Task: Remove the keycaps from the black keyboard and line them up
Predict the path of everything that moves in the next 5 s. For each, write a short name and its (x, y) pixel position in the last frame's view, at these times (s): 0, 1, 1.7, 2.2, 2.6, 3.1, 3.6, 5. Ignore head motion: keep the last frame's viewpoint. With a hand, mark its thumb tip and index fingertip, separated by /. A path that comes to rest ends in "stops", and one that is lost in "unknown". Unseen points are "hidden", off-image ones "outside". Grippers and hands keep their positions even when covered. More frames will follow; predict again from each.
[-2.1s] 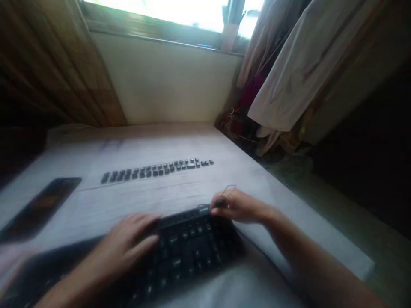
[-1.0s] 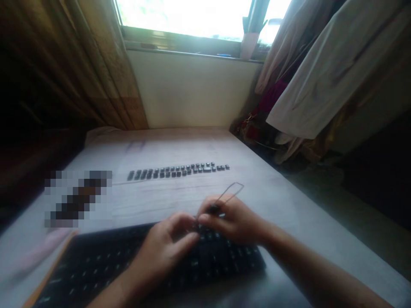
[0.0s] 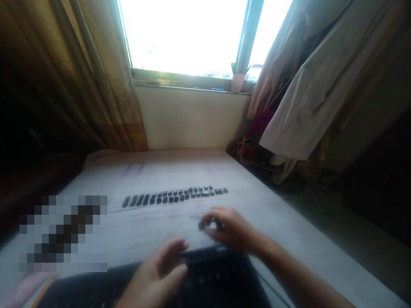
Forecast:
wire keycap puller: (216, 222) hidden (252, 206) (252, 230) (248, 239) (246, 243) (251, 225) (222, 249)
black keycap: (201, 226) hidden (232, 189) stops
black keycap: hidden hidden hidden hidden hidden hidden (238, 247) (205, 252)
left hand: (181, 262)/(183, 243) (165, 246)/(170, 237) (179, 283)/(184, 253) outside/(184, 254) outside/(185, 255) outside/(188, 256) outside/(188, 257) (210, 257)/(207, 251)

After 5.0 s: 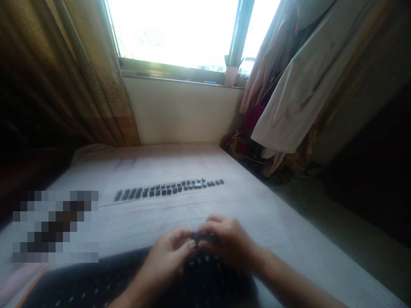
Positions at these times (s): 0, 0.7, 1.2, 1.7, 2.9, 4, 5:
wire keycap puller: (211, 235) (237, 179) (235, 179) (233, 179) (247, 194) (232, 226) (243, 213)
black keycap: (195, 239) (229, 180) stops
left hand: (199, 242)/(198, 238) (172, 230)/(175, 212) (172, 234)/(173, 218) (172, 232)/(173, 218) (175, 234)/(177, 226) (177, 235)/(178, 233) (179, 236)/(181, 237)
right hand: (200, 243)/(198, 236) (228, 180)/(229, 178) unknown

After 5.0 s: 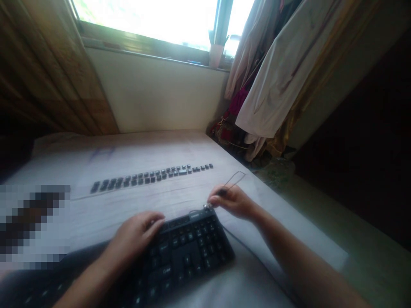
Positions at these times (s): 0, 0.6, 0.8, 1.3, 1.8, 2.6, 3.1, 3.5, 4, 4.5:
wire keycap puller: (222, 192) (191, 201) (191, 199) (180, 205) (220, 161) (221, 159) (221, 157) (187, 172) (114, 226) (62, 286)
black keycap: (207, 207) (174, 216) (171, 216) (169, 211) (215, 163) (215, 166) stops
left hand: (162, 220)/(165, 221) (175, 223)/(177, 221) (170, 219)/(172, 215) (172, 212)/(168, 211) (162, 209)/(157, 195) (152, 209)/(153, 198) (31, 251)/(42, 240) outside/(14, 257) (4, 276)/(57, 254) outside/(49, 261)
right hand: (208, 199)/(209, 205) (176, 208)/(176, 215) (179, 199)/(170, 203) (172, 218)/(170, 212) (212, 165)/(212, 163) unknown

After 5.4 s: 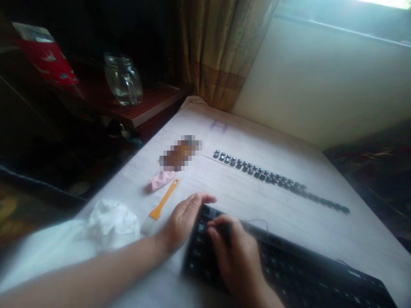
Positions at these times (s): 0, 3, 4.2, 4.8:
wire keycap puller: (223, 227) (292, 234) (222, 226) (244, 221)
right hand: (218, 225)/(216, 224) (279, 235)/(272, 228) (215, 231)/(209, 234) (235, 222)/(232, 221)

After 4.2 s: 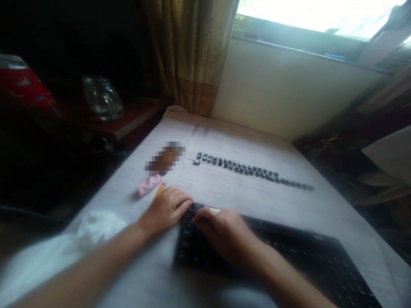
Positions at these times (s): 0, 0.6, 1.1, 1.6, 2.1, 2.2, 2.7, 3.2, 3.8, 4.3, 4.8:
wire keycap puller: (205, 216) (221, 207) (221, 208) (227, 204) (203, 206) (204, 203) (208, 161) (207, 161) (255, 189) (268, 192) (271, 194)
black keycap: hidden hidden (204, 215) (197, 206) (194, 203) (194, 201) (204, 163) stops
left hand: (190, 201)/(192, 203) (193, 207)/(197, 203) (204, 221)/(205, 214) (198, 213)/(200, 203) (195, 202)/(191, 202) (194, 199)/(192, 199) (190, 194)/(190, 192) (189, 196)/(190, 193) (187, 194)/(192, 190) (206, 164)/(206, 157) (206, 162)/(206, 155)
right hand: (200, 222)/(195, 225) (213, 209)/(212, 209) (214, 211)/(211, 211) (221, 204)/(213, 204) (196, 209)/(195, 208) (199, 206)/(196, 204) (206, 166)/(205, 163) (205, 167)/(203, 162) (254, 174)/(240, 190) (263, 183)/(245, 197) (271, 182)/(246, 200)

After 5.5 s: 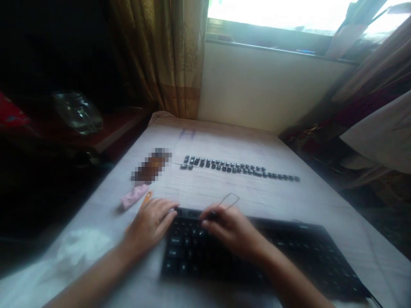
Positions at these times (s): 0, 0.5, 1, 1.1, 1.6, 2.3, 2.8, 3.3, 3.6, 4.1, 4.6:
wire keycap puller: (212, 215) (200, 218) (213, 212) (225, 199) (209, 218) (190, 219) (186, 208) (201, 168) (199, 167) (225, 164) (224, 207)
black keycap: hidden hidden hidden (202, 214) (187, 225) (181, 218) (178, 205) (196, 170) stops
left hand: (173, 212)/(179, 206) (175, 213)/(179, 208) (175, 213)/(181, 208) (175, 213)/(181, 208) (185, 231)/(189, 222) (182, 222)/(184, 217) (176, 212)/(181, 205) (171, 207)/(174, 201) (171, 207)/(174, 202) (173, 208)/(174, 202) (175, 210)/(175, 203)
right hand: (205, 223)/(201, 222) (194, 229)/(189, 232) (203, 214)/(202, 217) (209, 205)/(209, 208) (198, 220)/(192, 222) (186, 220)/(181, 219) (186, 207)/(180, 204) (200, 171)/(197, 168) (199, 171)/(196, 168) (216, 159)/(208, 169) (210, 211)/(212, 219)

